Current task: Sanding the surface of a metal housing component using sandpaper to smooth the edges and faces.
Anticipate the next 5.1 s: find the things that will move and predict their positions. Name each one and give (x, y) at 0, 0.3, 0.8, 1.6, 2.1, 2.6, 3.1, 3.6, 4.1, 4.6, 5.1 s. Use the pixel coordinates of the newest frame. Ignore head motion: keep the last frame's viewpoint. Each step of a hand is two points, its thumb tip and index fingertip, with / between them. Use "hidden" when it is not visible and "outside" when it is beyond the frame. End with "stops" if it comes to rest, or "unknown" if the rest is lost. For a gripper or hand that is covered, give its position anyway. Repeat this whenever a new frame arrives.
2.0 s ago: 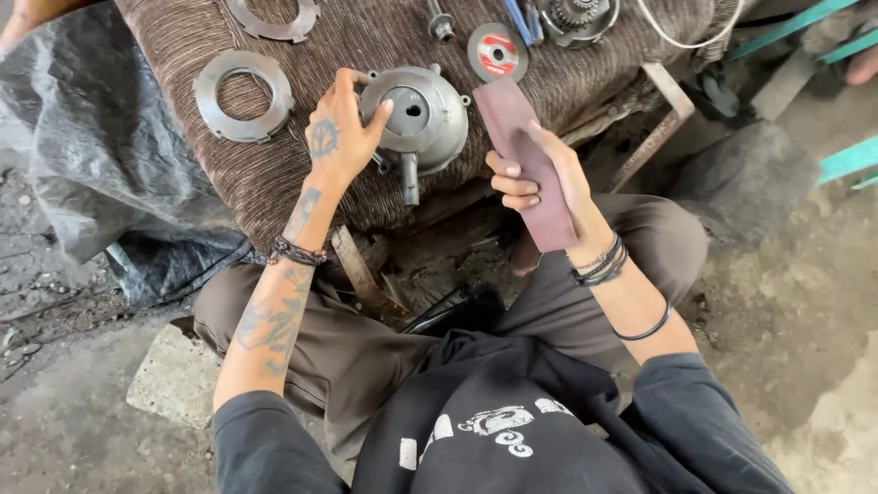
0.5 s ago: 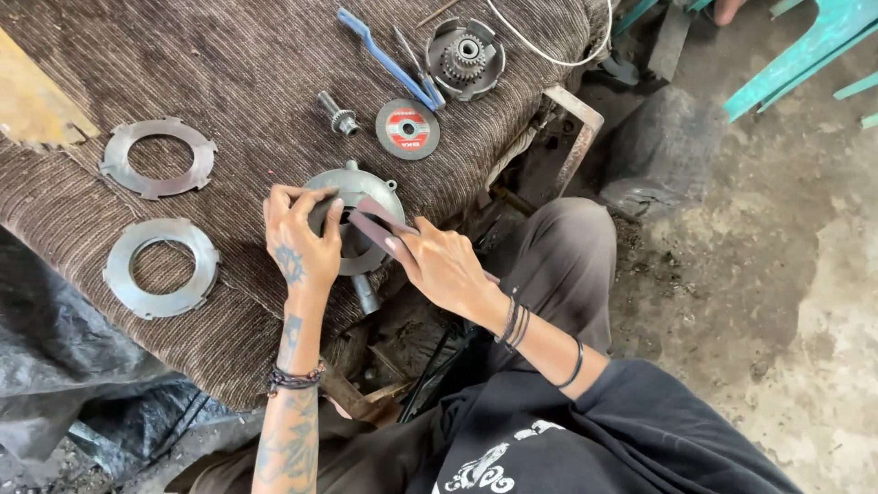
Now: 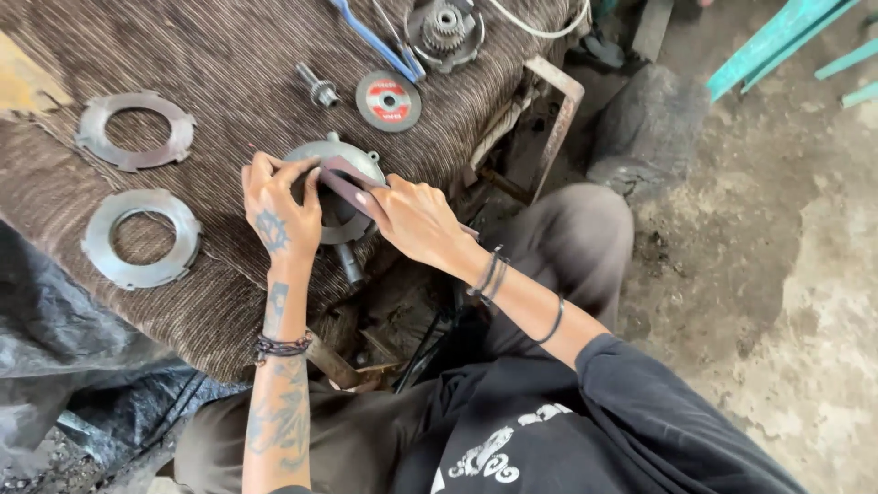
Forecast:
folded maroon sandpaper: (359, 191) (366, 213) (338, 185) (367, 200) (401, 232) (423, 201) (398, 192) (352, 193) (355, 194) (342, 183) (367, 209)
dark metal ring plate with tabs: (331, 199) (318, 199) (316, 202) (321, 201) (322, 203) (321, 203) (314, 214) (319, 210) (313, 204) (309, 204) (317, 206)
left hand: (315, 169)/(313, 166) (308, 167)/(302, 165) (285, 169)/(279, 145) (291, 169)/(289, 164) (284, 167)/(284, 162) (310, 196)/(274, 184) (289, 190)/(286, 169) (298, 183)/(286, 177) (295, 179)/(281, 178) (273, 176)/(279, 180) (279, 178)/(285, 185)
right hand: (368, 200)/(384, 210) (377, 227)/(394, 231) (348, 191)/(379, 208) (370, 208)/(401, 225) (409, 235)/(440, 256) (428, 197)/(435, 237) (402, 189)/(432, 221) (359, 202)/(375, 204) (361, 202)/(387, 211) (349, 190)/(382, 199) (370, 217)/(398, 225)

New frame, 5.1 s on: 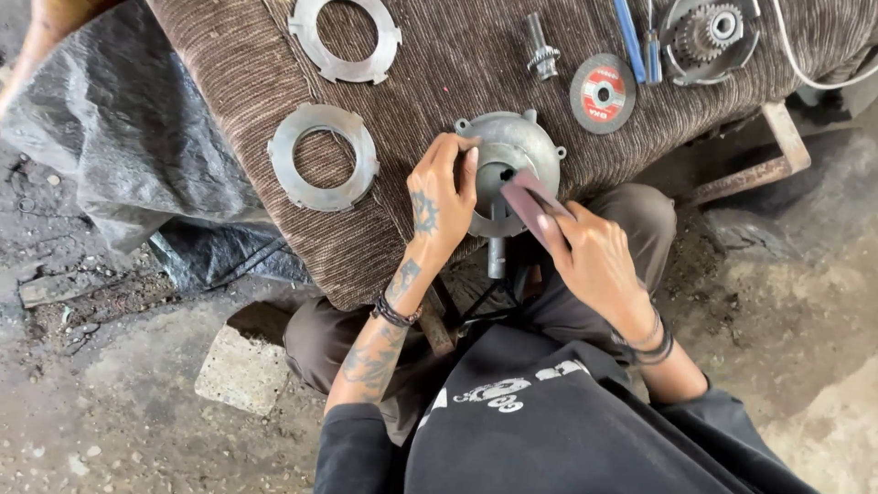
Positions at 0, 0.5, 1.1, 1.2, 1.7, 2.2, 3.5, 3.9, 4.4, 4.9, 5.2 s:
folded maroon sandpaper: (536, 206) (540, 204) (533, 194) (531, 219) (536, 222) (538, 174) (491, 97) (508, 119) (532, 110) (535, 115) (536, 128)
dark metal ring plate with tabs: (498, 189) (499, 191) (496, 194) (497, 193) (499, 194) (499, 192) (492, 181) (491, 181) (511, 175) (510, 187) (507, 177)
left hand: (474, 145)/(474, 153) (475, 145)/(477, 153) (475, 148)/(474, 155) (476, 149)/(472, 158) (476, 150)/(474, 159) (472, 151)/(474, 154) (510, 167)/(475, 137) (506, 190)/(467, 159) (546, 247)/(542, 203) (537, 250)/(541, 202) (514, 215)/(507, 218)
right hand: (542, 220)/(557, 233) (547, 216)/(566, 234) (540, 208)/(559, 223) (542, 232)/(557, 252) (543, 234)/(564, 249) (553, 186)/(570, 210) (509, 110)/(504, 133) (518, 144)/(513, 128) (539, 134)/(561, 144) (544, 143)/(569, 148) (537, 154)/(551, 143)

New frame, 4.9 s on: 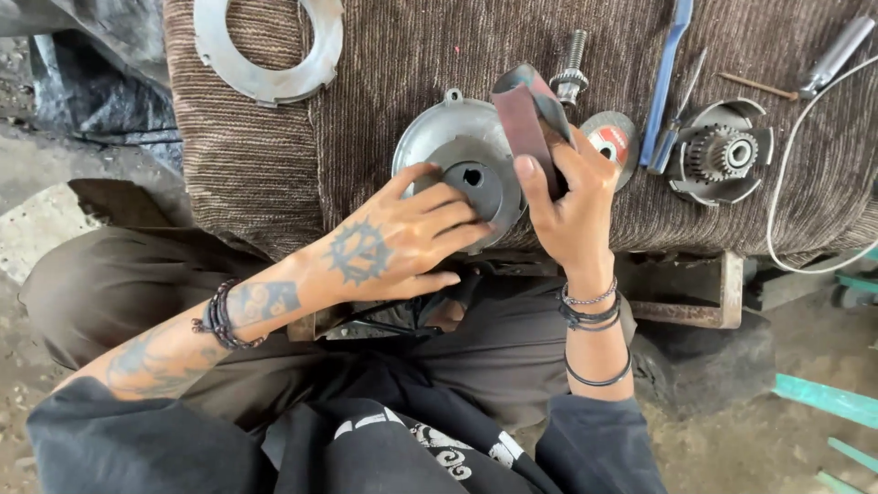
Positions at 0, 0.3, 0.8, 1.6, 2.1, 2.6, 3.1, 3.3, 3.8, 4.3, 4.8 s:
folded maroon sandpaper: (530, 126) (522, 147) (566, 180) (516, 174) (513, 174) (546, 193) (506, 217) (499, 225) (491, 223) (487, 214) (499, 223)
dark metal ring plate with tabs: (464, 193) (467, 182) (479, 177) (484, 180) (466, 174) (464, 155) (459, 155) (462, 153) (463, 157) (464, 151) (471, 149)
left hand: (457, 277)/(487, 226) (453, 226)/(444, 226) (479, 234)/(499, 159) (475, 218)/(491, 94) (445, 151)/(479, 104) (491, 126)/(502, 97) (504, 127)/(493, 104) (506, 131)/(485, 106) (509, 129)/(474, 116) (495, 128)/(466, 111) (503, 121)/(455, 111)
right hand: (524, 159)/(545, 186) (510, 172)/(528, 174) (541, 213)/(557, 201) (497, 208)/(515, 158) (506, 210)/(518, 179) (535, 211)/(537, 197) (487, 229)/(516, 222) (480, 238)/(514, 233) (476, 237)/(511, 231) (477, 219)/(506, 236) (483, 236)/(528, 265)

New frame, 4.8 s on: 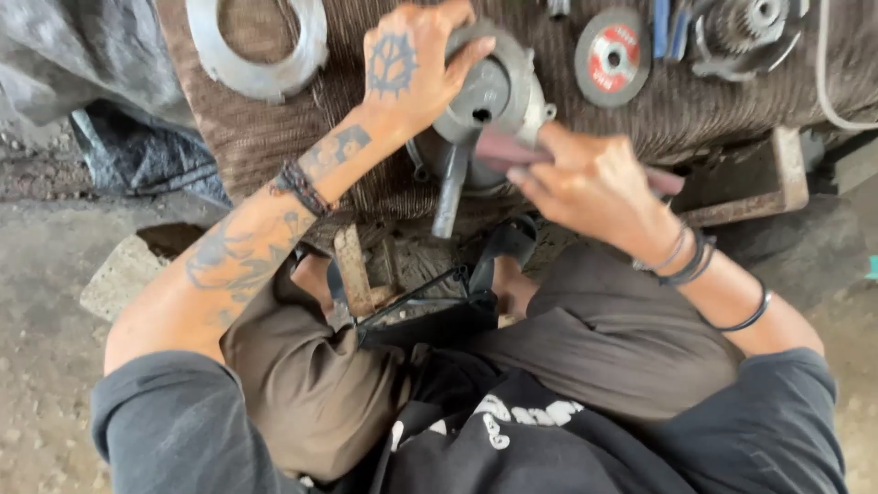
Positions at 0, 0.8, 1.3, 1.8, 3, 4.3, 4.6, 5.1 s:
folded maroon sandpaper: (521, 154) (504, 128) (505, 138) (543, 114) (527, 116) (528, 132) (527, 121) (540, 109)
right hand: (509, 171)/(561, 188) (494, 145)/(540, 157) (498, 156)/(545, 176) (534, 130)/(576, 144) (517, 130)/(561, 143) (521, 144)/(552, 150) (522, 135)/(559, 148) (532, 125)/(573, 136)

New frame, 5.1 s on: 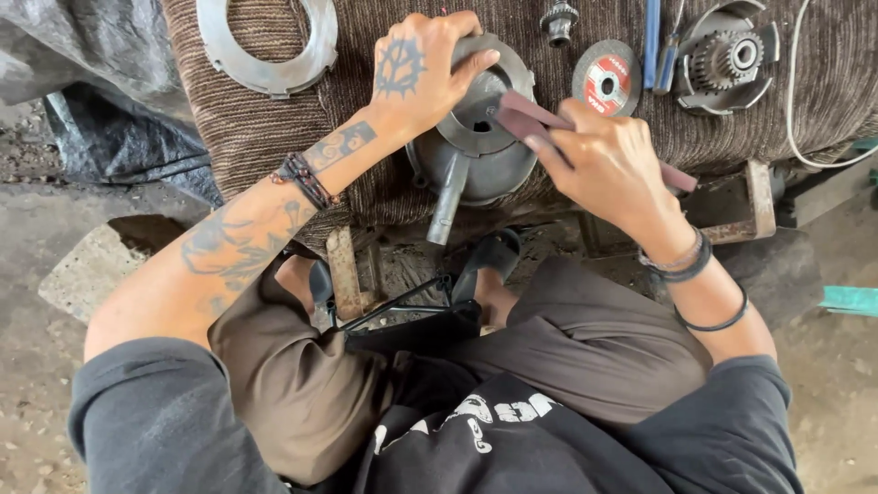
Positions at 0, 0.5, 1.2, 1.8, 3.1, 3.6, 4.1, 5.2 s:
folded maroon sandpaper: (538, 125) (507, 143) (486, 140) (494, 150) (532, 165) (534, 160) stops
right hand: (530, 140)/(568, 153) (502, 163)/(549, 170) (480, 162)/(527, 171) (490, 176)/(534, 177) (528, 150)/(517, 149) (528, 162)/(526, 167) (527, 168)/(497, 153) (537, 147)/(508, 145)

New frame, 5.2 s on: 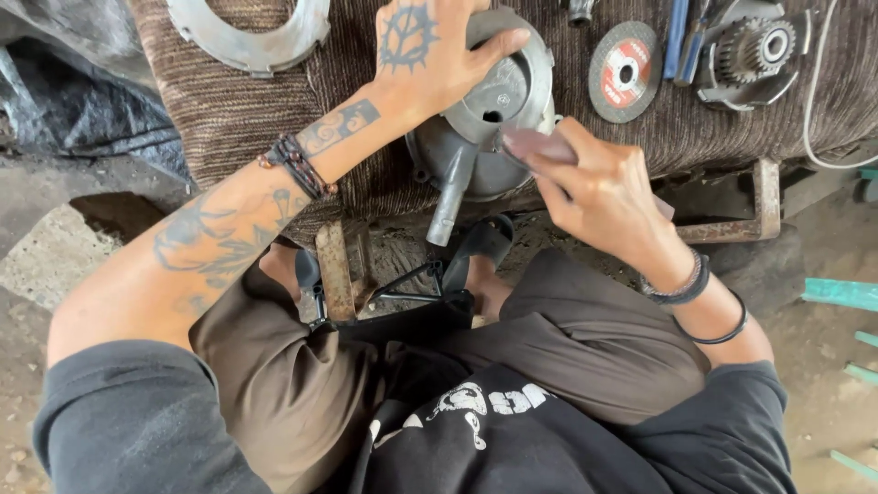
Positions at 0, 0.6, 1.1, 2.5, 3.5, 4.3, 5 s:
folded maroon sandpaper: (546, 150) (558, 131) (538, 151) (536, 153) (743, 65) (585, 164) (539, 156)
dark metal ring plate with tabs: (495, 85) (497, 78) (497, 77) (494, 78) (495, 79) (475, 110) (481, 120)
left hand: (533, 42)/(488, 9) (531, 37)/(468, 38) (531, 35)/(468, 28) (533, 35)/(475, 24) (501, 21)/(438, 36) (495, 81)/(435, 35) (538, 68)/(479, 46)
right hand: (554, 142)/(522, 138) (548, 150)/(545, 158) (541, 152)/(520, 147) (536, 152)/(511, 139) (715, 63)/(743, 125) (568, 169)/(581, 200) (521, 166)/(514, 164)

